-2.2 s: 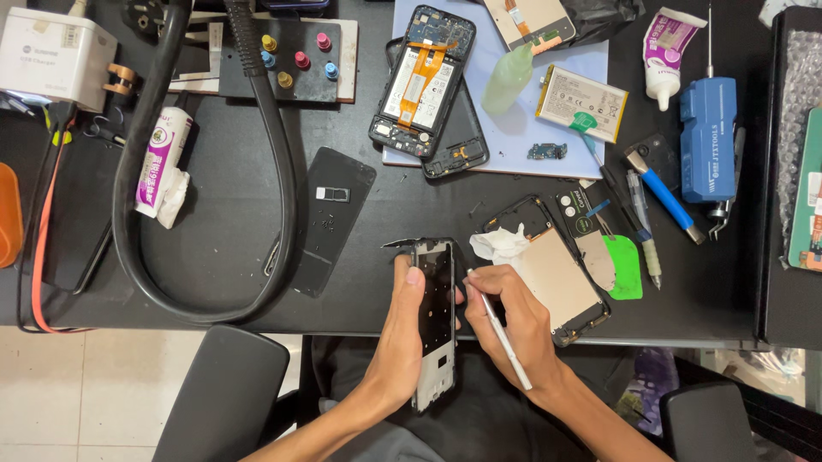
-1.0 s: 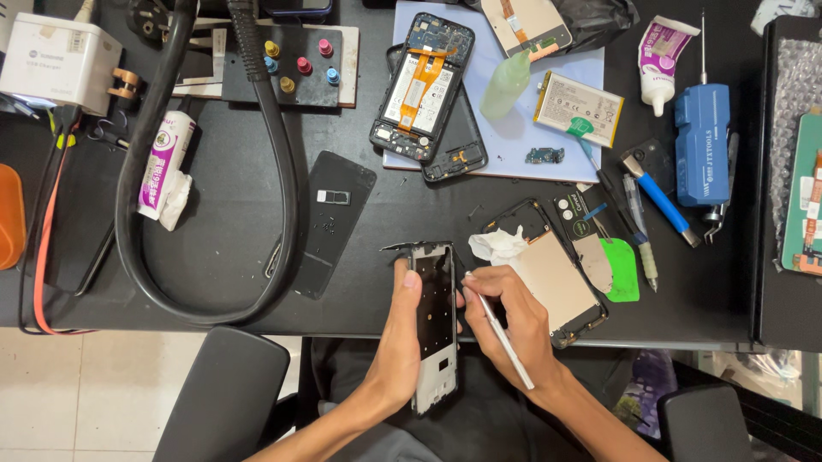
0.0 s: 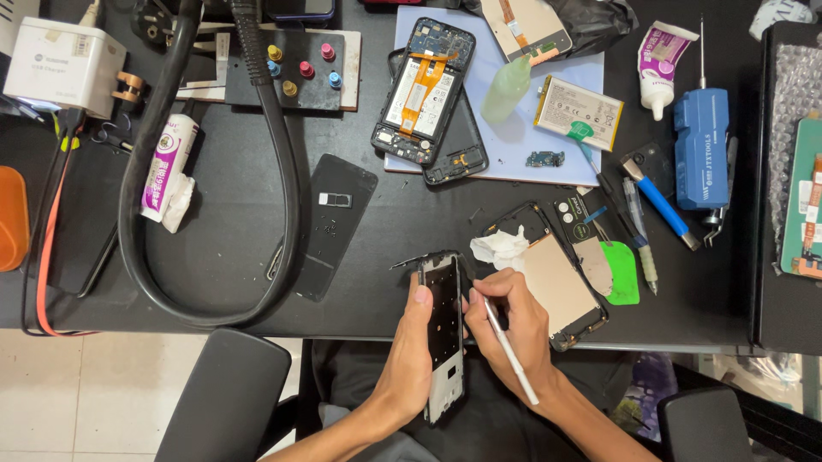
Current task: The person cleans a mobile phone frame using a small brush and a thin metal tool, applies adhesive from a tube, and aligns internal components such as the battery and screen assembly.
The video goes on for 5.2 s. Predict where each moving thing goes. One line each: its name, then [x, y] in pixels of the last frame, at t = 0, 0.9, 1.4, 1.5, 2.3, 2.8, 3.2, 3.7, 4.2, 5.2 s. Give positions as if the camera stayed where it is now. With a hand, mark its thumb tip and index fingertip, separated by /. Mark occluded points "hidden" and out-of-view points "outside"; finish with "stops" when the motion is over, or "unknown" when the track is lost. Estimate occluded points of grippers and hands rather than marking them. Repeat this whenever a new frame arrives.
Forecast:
silver and black phone frame: [443, 332] [437, 345] [443, 350] [444, 354] [442, 352] [443, 351] [440, 350] stops
thin silver metal scraper tool: [503, 341] [523, 354] [506, 366] [502, 363] [496, 371] [492, 368] [497, 361] [506, 366] [496, 374] [523, 371]
left hand: [417, 288]/[461, 298] [400, 291]/[472, 321] [415, 325]/[458, 293] [413, 328]/[453, 299] [413, 332]/[449, 294] [418, 330]/[448, 286] [407, 325]/[453, 310] [403, 325]/[455, 313] [409, 335]/[445, 296] [388, 292]/[468, 310]
right hand: [472, 294]/[483, 288] [494, 312]/[501, 301] [480, 317]/[491, 310] [478, 315]/[490, 310] [469, 323]/[484, 317] [463, 323]/[472, 311] [468, 320]/[473, 310] [476, 324]/[490, 313] [469, 322]/[483, 312] [495, 327]/[508, 322]

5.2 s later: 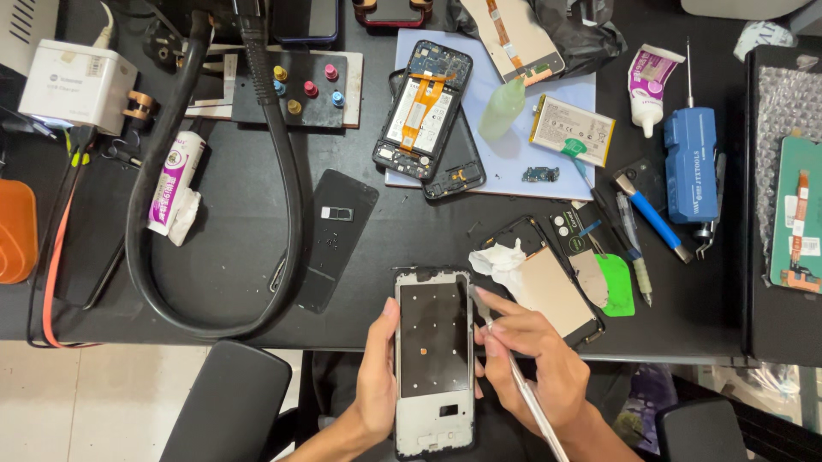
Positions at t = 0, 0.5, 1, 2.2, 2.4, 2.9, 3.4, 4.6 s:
thin silver metal scraper tool: [519, 380] [518, 382] [516, 381] [516, 380] [510, 376] [498, 382] [490, 383] [496, 357]
left hand: [387, 305]/[465, 322] [392, 319]/[475, 341] [401, 329]/[461, 332] [394, 337]/[454, 332] [388, 330]/[454, 331] [400, 341]/[457, 327] [401, 342]/[448, 316] [410, 324]/[434, 282]
right hand: [491, 337]/[504, 332] [491, 339]/[505, 337] [491, 333]/[503, 332] [481, 334]/[496, 323] [480, 337]/[495, 326] [470, 339]/[485, 330] [460, 343]/[475, 328] [461, 314]/[470, 306]

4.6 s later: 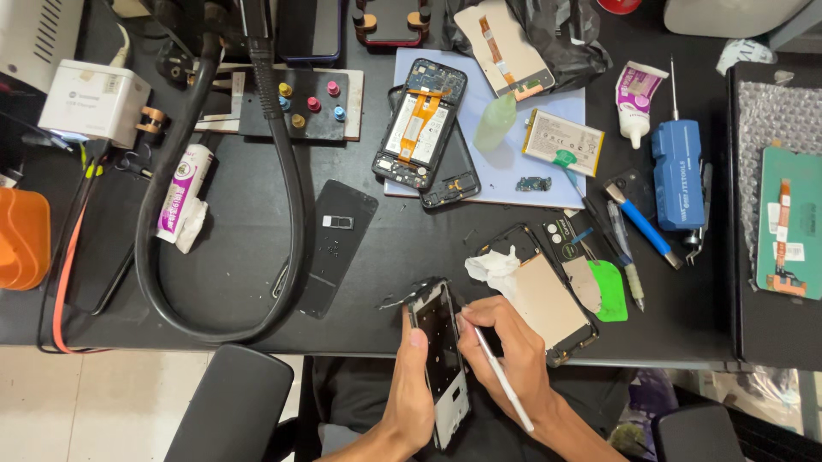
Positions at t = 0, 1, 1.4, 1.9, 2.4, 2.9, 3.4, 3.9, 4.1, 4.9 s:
silver and black phone frame: [441, 361] [429, 359] [434, 366] [436, 375] [437, 382] [439, 375] [439, 373] [431, 373] [435, 393] [441, 382]
thin silver metal scraper tool: [495, 366] [547, 372] [509, 385] [517, 384] [571, 389] [531, 387] [523, 392] [581, 373] [628, 358] [535, 377]
left hand: [411, 332]/[435, 292] [387, 295]/[466, 334] [391, 310]/[468, 335] [394, 313]/[475, 352] [410, 309]/[489, 345] [400, 321]/[475, 347] [401, 321]/[472, 353] [402, 302]/[477, 334] [402, 327]/[485, 356] [408, 319]/[487, 342]
right hand: [461, 323]/[469, 316] [515, 329]/[525, 321] [481, 347]/[493, 341] [485, 341]/[496, 335] [540, 353]/[566, 345] [504, 357]/[520, 350] [489, 340]/[498, 335] [543, 326]/[555, 316] [598, 310]/[605, 299] [547, 419]/[538, 366]

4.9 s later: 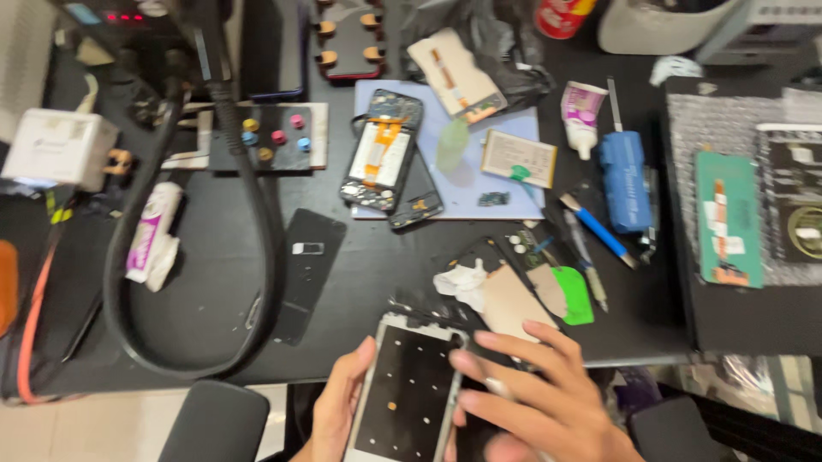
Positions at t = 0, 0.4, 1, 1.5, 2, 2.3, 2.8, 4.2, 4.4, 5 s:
silver and black phone frame: [403, 400] [434, 343] [437, 315] [434, 356] [352, 291] [342, 311] [344, 325] [360, 301] [359, 320] [417, 310]
thin silver metal scraper tool: [496, 385] [590, 252] [585, 259] stops
white and purple glue tube: [152, 232] [152, 232] [152, 232] [152, 232] [152, 232] [152, 232] [133, 248] [506, 214] [513, 253] [491, 304]
left hand: [367, 342]/[444, 356] [402, 276]/[475, 307] [420, 271]/[475, 285] [439, 302]/[467, 319] [318, 275]/[335, 263] [301, 282]/[325, 280] [305, 290]/[328, 271] [318, 269]/[338, 258] [330, 266]/[371, 269] [408, 239]/[474, 238]
right hand: [498, 421]/[486, 371] [610, 288]/[610, 274] [599, 291]/[616, 268] [470, 334]/[474, 315] [394, 276]/[399, 265] [192, 247]/[174, 224] [144, 227]/[105, 214] [509, 181]/[467, 161] [532, 213]/[468, 232] [496, 268]/[471, 322]

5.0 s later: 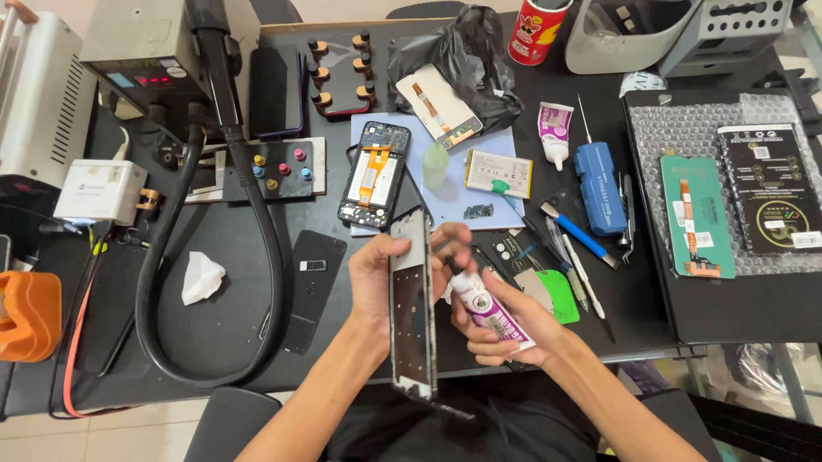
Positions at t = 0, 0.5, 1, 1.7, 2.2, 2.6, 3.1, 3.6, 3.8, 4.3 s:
silver and black phone frame: [411, 305] [410, 296] [407, 292] [412, 266] [505, 266] [495, 268] [469, 259] [481, 259] [472, 251] [466, 253]
white and purple glue tube: [492, 312] [468, 309] [460, 289] [495, 271] hidden hidden hidden hidden hidden hidden
left hand: [399, 243]/[459, 241] [389, 240]/[418, 265] [383, 238]/[416, 245] [379, 227]/[418, 216] [410, 247]/[453, 211] [459, 269]/[442, 235] [476, 293]/[469, 291] [457, 276]/[446, 280] [451, 264]/[439, 260] [448, 272]/[459, 234]
right hand: [488, 273]/[468, 323] [467, 277]/[442, 315] [457, 286]/[453, 290] [478, 281]/[488, 238] [549, 317]/[473, 265] [548, 314]/[468, 277] [500, 323]/[471, 280] [524, 306]/[467, 270] [508, 289]/[466, 257] [493, 274]/[474, 242]

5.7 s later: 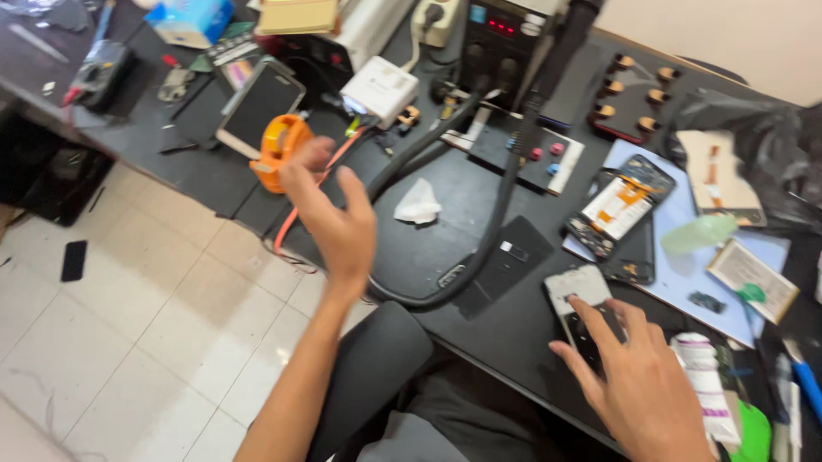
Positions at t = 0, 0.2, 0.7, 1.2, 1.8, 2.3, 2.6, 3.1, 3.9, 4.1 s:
silver and black phone frame: [586, 314] [604, 326] stops
orange tape dispenser: [283, 151] [298, 148] [320, 148] [339, 128] [470, 190] stops
left hand: [347, 172]/[326, 149] [292, 160]/[233, 143] [304, 163]/[278, 152] [315, 150]/[277, 139] [477, 220]/[449, 202] [466, 228]/[453, 214] [465, 227]/[453, 214] [467, 228]/[454, 214] [461, 222]/[454, 216] [461, 222]/[454, 216]
right hand: [558, 348]/[573, 291] [485, 306]/[494, 255] [340, 216]/[340, 209] [372, 188]/[369, 188] [485, 219]/[486, 210] [473, 213]/[473, 219] [475, 208]/[474, 213] [479, 228]/[477, 235] [474, 232]/[472, 250] [479, 231]/[472, 250]

